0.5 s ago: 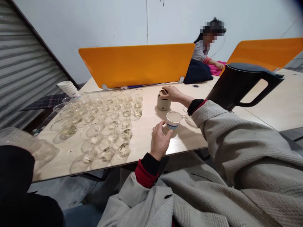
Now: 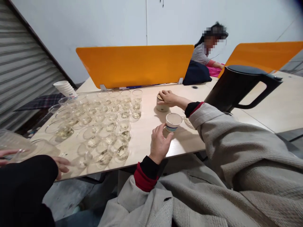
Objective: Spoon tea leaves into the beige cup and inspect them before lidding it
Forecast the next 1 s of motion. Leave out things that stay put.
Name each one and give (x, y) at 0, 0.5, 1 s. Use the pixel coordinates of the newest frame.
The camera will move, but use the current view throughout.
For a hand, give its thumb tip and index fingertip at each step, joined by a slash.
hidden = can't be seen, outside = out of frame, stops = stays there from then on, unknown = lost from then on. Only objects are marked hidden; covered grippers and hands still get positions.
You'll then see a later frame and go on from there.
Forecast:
right hand: (157, 104)/(157, 97) (191, 81)/(197, 63) (256, 84)/(253, 86)

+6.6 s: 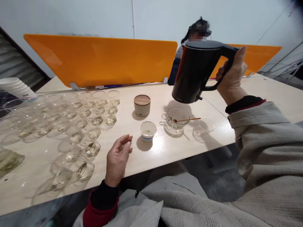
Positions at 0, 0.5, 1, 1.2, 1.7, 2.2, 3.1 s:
black electric kettle: (195, 71) (172, 84) stops
ribbed glass cup with tea leaves and spoon: (177, 120) (177, 120) (177, 120) (177, 120) (176, 118) (184, 114) (186, 117)
left hand: (132, 140)/(129, 136) (131, 142)/(129, 138) (133, 142)/(130, 138) (133, 142)/(131, 138) (134, 142)/(131, 138) (134, 143)/(132, 138) (144, 147)/(140, 132)
right hand: (262, 39)/(228, 63) (210, 62)/(194, 75) (199, 79)/(198, 84) (182, 110)/(182, 96) (176, 125)/(171, 109) (189, 121)/(176, 104) (148, 140)/(149, 132)

